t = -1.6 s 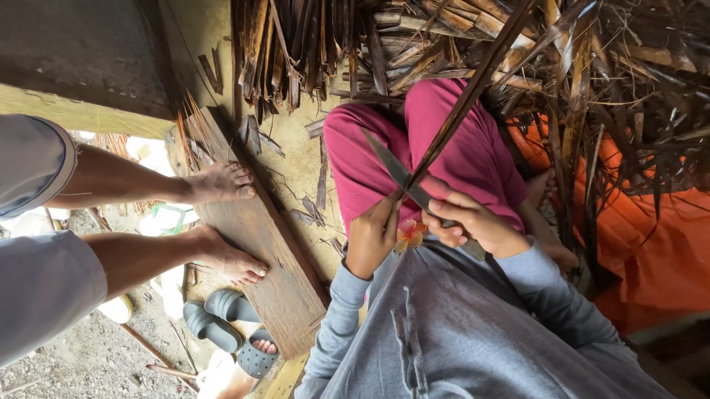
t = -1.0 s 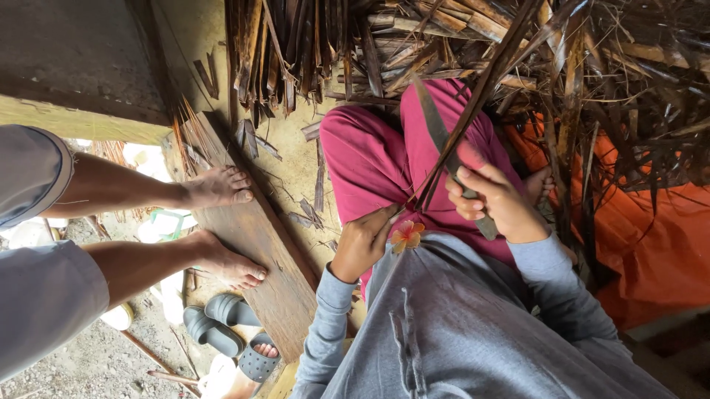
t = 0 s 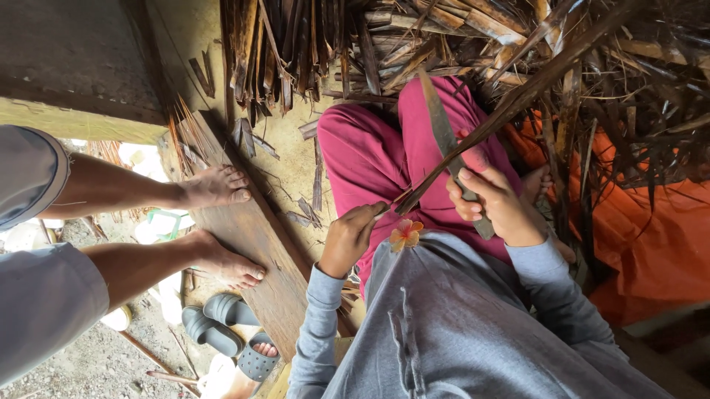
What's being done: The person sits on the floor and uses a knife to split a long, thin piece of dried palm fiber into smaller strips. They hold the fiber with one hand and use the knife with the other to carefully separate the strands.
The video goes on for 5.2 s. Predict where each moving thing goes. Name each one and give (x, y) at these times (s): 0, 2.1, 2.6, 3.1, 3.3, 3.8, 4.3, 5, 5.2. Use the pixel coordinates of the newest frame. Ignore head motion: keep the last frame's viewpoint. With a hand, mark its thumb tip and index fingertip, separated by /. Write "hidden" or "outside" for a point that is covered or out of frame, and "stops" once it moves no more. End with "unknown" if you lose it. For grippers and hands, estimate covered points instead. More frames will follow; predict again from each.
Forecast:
long dark knife: (453, 153) hidden hidden (672, 186) (468, 148) (405, 192) (413, 194) (400, 213) (393, 212)
dried palm leaflet with thin midrib: (516, 102) (299, 200) (144, 106) (362, 117) (401, 133) (465, 127) (418, 111) (441, 105) (401, 127)
left hand: (379, 217)/(388, 208) (277, 208)/(281, 219) (230, 193)/(230, 189) (342, 171)/(351, 162) (382, 177)/(390, 169) (396, 194)/(400, 199) (406, 188)/(401, 186) (408, 193)/(401, 185) (404, 194)/(395, 183)

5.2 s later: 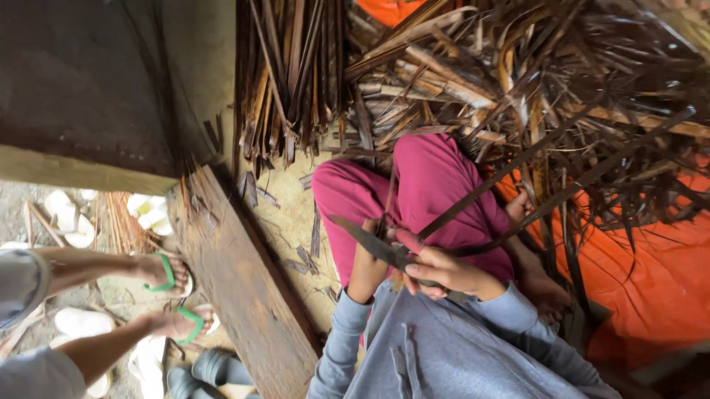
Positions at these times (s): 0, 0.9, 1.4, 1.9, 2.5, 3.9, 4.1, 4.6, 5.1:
long dark knife: (388, 254) (396, 246) (400, 242) (456, 185) (446, 200) (429, 214) (397, 244) (427, 211) (456, 180)
dried palm leaflet with thin midrib: (393, 177) (464, 177) (464, 180) (438, 196) (433, 199) (445, 183) (443, 182) (441, 186) (439, 186)
left hand: (398, 238)/(389, 228) (395, 245)/(392, 251) (390, 246)/(384, 258) (363, 254)/(362, 256) (355, 255)/(359, 256) (372, 251)/(377, 250) (374, 250)/(377, 255) (361, 253)/(369, 252) (352, 255)/(358, 255)
right hand: (410, 269)/(392, 234) (412, 256)/(391, 247) (416, 254)/(396, 228) (466, 207)/(462, 217) (456, 217)/(440, 199) (443, 224)/(426, 223) (416, 258)/(396, 234) (442, 228)/(421, 205) (471, 204)/(460, 181)

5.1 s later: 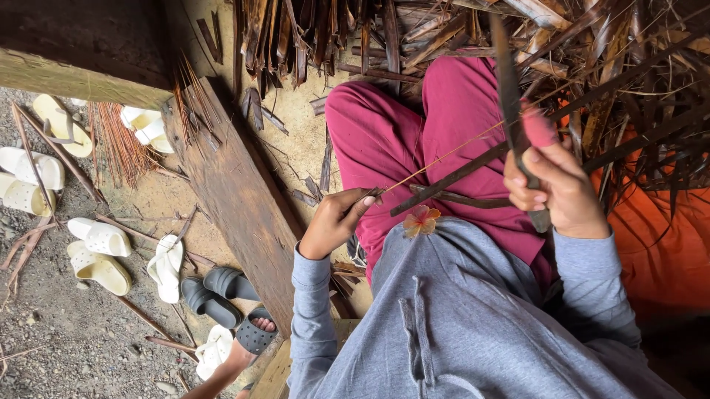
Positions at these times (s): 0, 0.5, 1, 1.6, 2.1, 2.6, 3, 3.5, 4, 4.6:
long dark knife: (514, 124) (486, 150) (425, 168) (506, 124) (437, 164) (479, 139) (512, 129) (560, 115) (645, 109) (698, 203)
dried palm leaflet with thin midrib: (488, 130) (468, 143) (483, 126) (473, 128) (485, 126) (440, 148) (432, 148) (419, 146) (378, 152) (292, 174)
left hand: (372, 201)/(377, 200) (361, 205)/(362, 214) (374, 197)/(381, 185) (360, 206)/(362, 189) (397, 177)/(401, 172) (344, 187)/(354, 184) (312, 188)/(318, 187) (267, 193)/(271, 188) (241, 191)/(248, 189) (211, 187)/(214, 183)
right hand: (528, 156)/(516, 126) (499, 170)/(478, 159) (450, 188)/(432, 159) (516, 153)/(512, 105) (454, 188)/(448, 148) (489, 167)/(486, 128) (519, 156)/(524, 114) (560, 149)/(575, 103) (635, 136)/(666, 96) outside

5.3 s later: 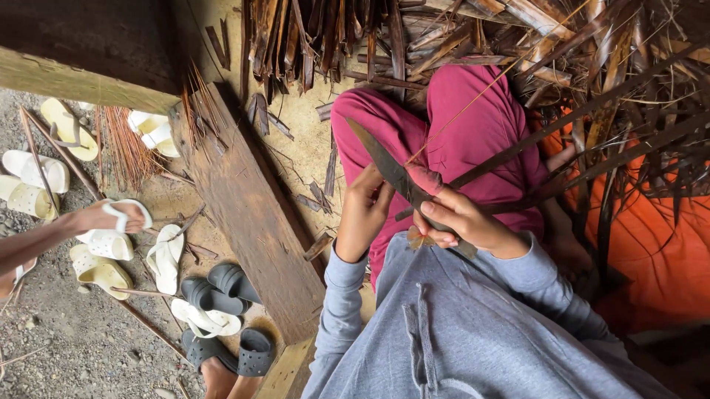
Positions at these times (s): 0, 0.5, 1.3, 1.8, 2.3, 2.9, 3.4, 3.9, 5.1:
long dark knife: (406, 186) (413, 177) (543, 103) (413, 193) (484, 141) (540, 121) (491, 144) (540, 126) (451, 169)
dried palm leaflet with thin midrib: (466, 109) (463, 129) (442, 143) (470, 144) (436, 152) (439, 150) (435, 157) (437, 153) (451, 151)
left hand: (394, 176)/(402, 178) (398, 184)/(403, 185) (340, 200)/(349, 196) (387, 190)/(398, 186) (351, 194)/(365, 190) (351, 199)/(354, 189) (384, 181)/(391, 177) (346, 190)/(350, 185) (366, 194)/(370, 196)
right hand: (425, 204)/(406, 175) (435, 197)/(417, 167) (543, 144)/(547, 91) (436, 201)/(415, 181) (498, 164)/(482, 128) (541, 158)/(539, 106) (508, 170)/(499, 127) (548, 162)/(551, 110) (465, 185)/(451, 156)

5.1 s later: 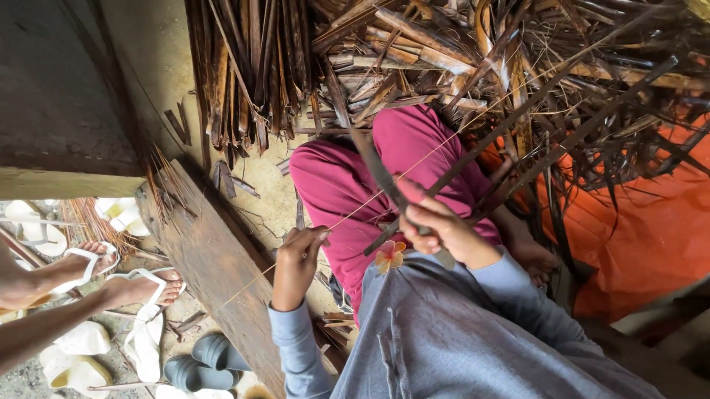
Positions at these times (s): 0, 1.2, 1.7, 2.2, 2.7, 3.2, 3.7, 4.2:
long dark knife: (397, 197) (377, 236) (390, 226) (389, 193) (434, 157) (401, 187) (402, 215) (435, 170)
dried palm leaflet with thin midrib: (394, 182) (332, 192) (334, 149) (423, 169) (405, 182) (411, 189) (399, 203) (360, 252)
left hand: (327, 234)/(331, 235) (217, 297)/(245, 295) (276, 236)/(268, 244) (323, 234)/(317, 238) (321, 230)/(352, 229) (401, 204)/(404, 208) (396, 216)/(403, 236) (382, 230)/(387, 233)
right hand: (411, 209)/(396, 186) (403, 247)/(366, 212) (413, 242)/(396, 200) (405, 212)/(392, 177) (442, 178)/(436, 147) (419, 210)/(407, 169) (422, 229)/(399, 195) (449, 196)/(431, 179)

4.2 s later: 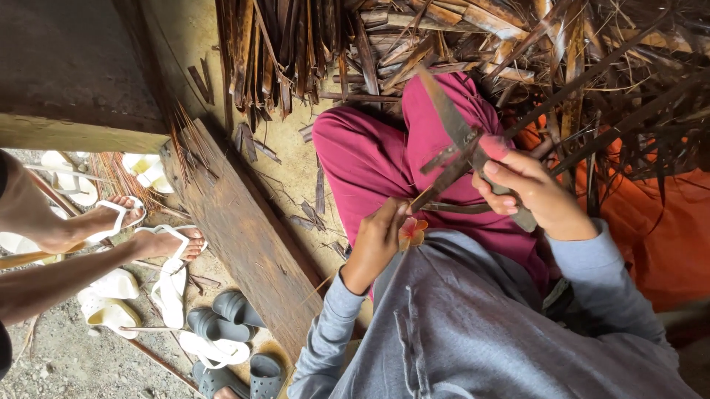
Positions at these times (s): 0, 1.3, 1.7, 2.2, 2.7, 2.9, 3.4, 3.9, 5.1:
long dark knife: (472, 147) (419, 196) (573, 94) (414, 199) (523, 108) (487, 140) (460, 147) (610, 155) (566, 125)
dried palm leaflet with thin midrib: (383, 229) (399, 203) (361, 204) (402, 197) (379, 212) (379, 192) (397, 197) (276, 226) (250, 246)
left hand: (407, 208)/(412, 212) (404, 198)/(409, 204) (364, 211)/(372, 208) (398, 197)/(399, 218) (381, 203)/(393, 209) (381, 194)/(390, 200) (398, 197)/(407, 202) (281, 232)/(284, 229) (307, 65)/(307, 52)
right hand: (485, 178)/(466, 157) (440, 210)/(421, 181) (558, 133)/(570, 85) (435, 217)/(413, 181) (537, 143)/(538, 92) (498, 170)/(493, 163) (476, 176)/(458, 141) (627, 130)/(617, 146) (564, 148)/(574, 114)

